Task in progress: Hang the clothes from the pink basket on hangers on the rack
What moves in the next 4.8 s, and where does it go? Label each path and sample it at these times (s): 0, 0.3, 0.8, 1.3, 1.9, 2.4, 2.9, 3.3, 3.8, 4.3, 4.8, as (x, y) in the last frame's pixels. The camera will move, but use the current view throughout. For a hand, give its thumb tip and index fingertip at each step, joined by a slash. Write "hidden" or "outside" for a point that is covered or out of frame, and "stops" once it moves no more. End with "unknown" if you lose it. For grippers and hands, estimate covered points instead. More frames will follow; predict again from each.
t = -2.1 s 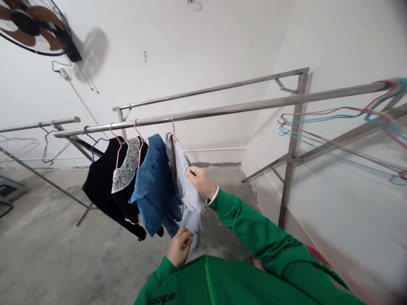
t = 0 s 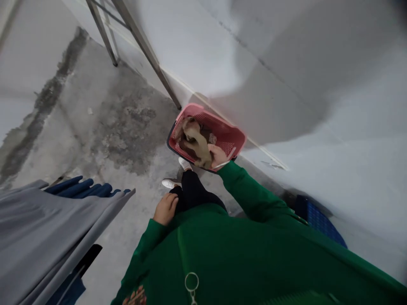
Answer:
olive green shirt: (198, 144) (198, 192) (162, 235) (135, 247) (145, 304) outside (96, 297) (117, 273) (115, 303) outside outside
left hand: (178, 198)/(179, 198) (178, 180)/(190, 182) outside (120, 271)/(126, 249) (110, 286)/(107, 252) unknown
right hand: (200, 147)/(200, 154) (179, 254)/(188, 244) (188, 188)/(178, 205) (116, 284)/(113, 258) outside outside/(78, 301) (126, 226)/(91, 227) (105, 250)/(57, 282) unknown

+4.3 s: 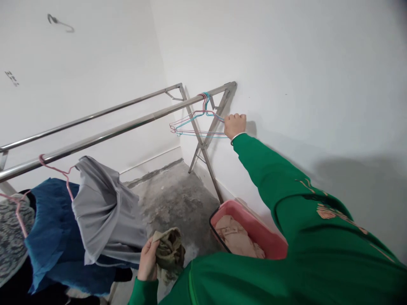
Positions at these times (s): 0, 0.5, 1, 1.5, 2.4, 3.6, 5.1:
olive green shirt: (169, 252) (180, 250) (170, 243) (167, 241) (182, 242) (170, 251) (166, 246)
pink hanger: (198, 120) (192, 118) (191, 212) (187, 236) (185, 220) (161, 230) (152, 226)
left hand: (163, 239)/(161, 237) (168, 233)/(166, 235) (154, 222)/(153, 225) (162, 229)/(161, 232) (174, 234)/(171, 236) (138, 250)/(131, 260) (135, 240)/(132, 243)
right hand: (226, 123)/(225, 122) (210, 121)/(210, 125) (206, 208)/(203, 209) (198, 235)/(196, 241) (189, 221)/(189, 216) (198, 233)/(198, 230) (204, 229)/(200, 228)

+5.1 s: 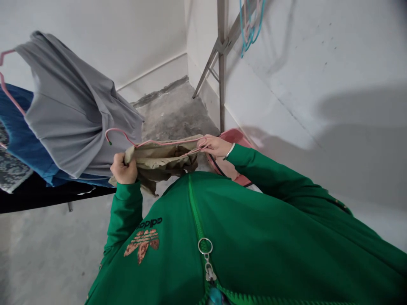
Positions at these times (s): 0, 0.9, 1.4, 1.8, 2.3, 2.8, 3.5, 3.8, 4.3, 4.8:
olive green shirt: (162, 163) (162, 161) (171, 155) (162, 155) (170, 154) (173, 155) (178, 150) (186, 150) (185, 152) (183, 158)
pink hanger: (140, 145) (140, 143) (154, 150) (136, 147) (159, 145) (175, 133) (197, 128) (193, 129) (199, 126) (194, 130)
left hand: (130, 158)/(127, 160) (132, 159)/(129, 162) (148, 158)/(152, 150) (132, 156)/(134, 145) (150, 152)/(156, 144) (136, 161)/(135, 146) (124, 153)/(127, 153) (153, 151)/(146, 136) (136, 159)/(144, 142) (127, 157)/(133, 157)
right hand: (200, 150)/(197, 149) (197, 138)/(195, 132) (201, 128)/(199, 124) (209, 139)/(201, 129) (189, 141)/(187, 142) (198, 137)/(196, 139) (220, 135)/(219, 137) (219, 136)/(219, 139) (223, 137)/(224, 142) (220, 137)/(219, 143)

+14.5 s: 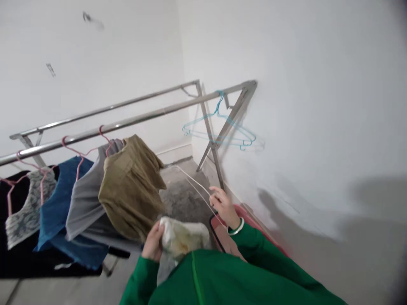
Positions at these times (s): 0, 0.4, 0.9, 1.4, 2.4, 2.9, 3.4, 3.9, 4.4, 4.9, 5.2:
white garment: hidden (172, 222) (171, 232) (184, 245) (173, 250) (172, 243) (171, 241) (163, 244) (160, 245) (164, 243) (163, 239)
pale pinkish-white hanger: (198, 188) (205, 224) (191, 237) (188, 231) (197, 238) (166, 228) (156, 229) (146, 226) (152, 226) (155, 229) (152, 222)
right hand: (213, 194)/(212, 191) (220, 224)/(217, 227) (194, 234)/(196, 243) (192, 226)/(193, 231) (179, 238)/(177, 239) (199, 235)/(199, 236) (203, 232)/(203, 230) (201, 232)/(199, 230) (200, 233)/(200, 232) (200, 225)/(200, 224) (207, 215)/(199, 202)

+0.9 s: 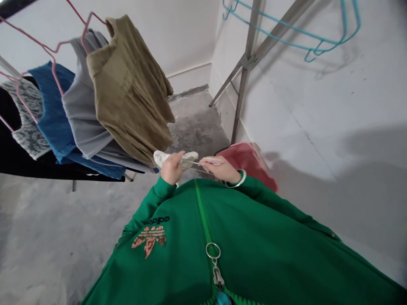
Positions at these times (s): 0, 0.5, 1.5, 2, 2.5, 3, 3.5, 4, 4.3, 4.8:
white garment: (178, 160) (190, 170) (180, 173) (178, 168) (178, 167) (170, 168) (168, 169) (171, 168) (170, 165) (178, 163)
pale pinkish-white hanger: (198, 165) (196, 160) (206, 166) (172, 156) (163, 157) (153, 154) (158, 154) (162, 156) (159, 150) (178, 150)
left hand: (178, 162)/(185, 153) (182, 163)/(183, 161) (177, 170)/(181, 167) (153, 167)/(155, 162) (143, 166)/(146, 163) (134, 166)/(136, 163) (133, 167)/(138, 161) (130, 166)/(138, 158) (133, 163)/(136, 156) (150, 157)/(152, 152)
right hand: (202, 163)/(203, 170) (201, 156)/(202, 161) (184, 165)/(182, 166) (203, 164)/(203, 164) (209, 162)/(209, 160) (208, 161)/(206, 160) (206, 162)/(206, 162) (209, 156)/(208, 155) (222, 147)/(214, 133) (203, 148)/(200, 147)

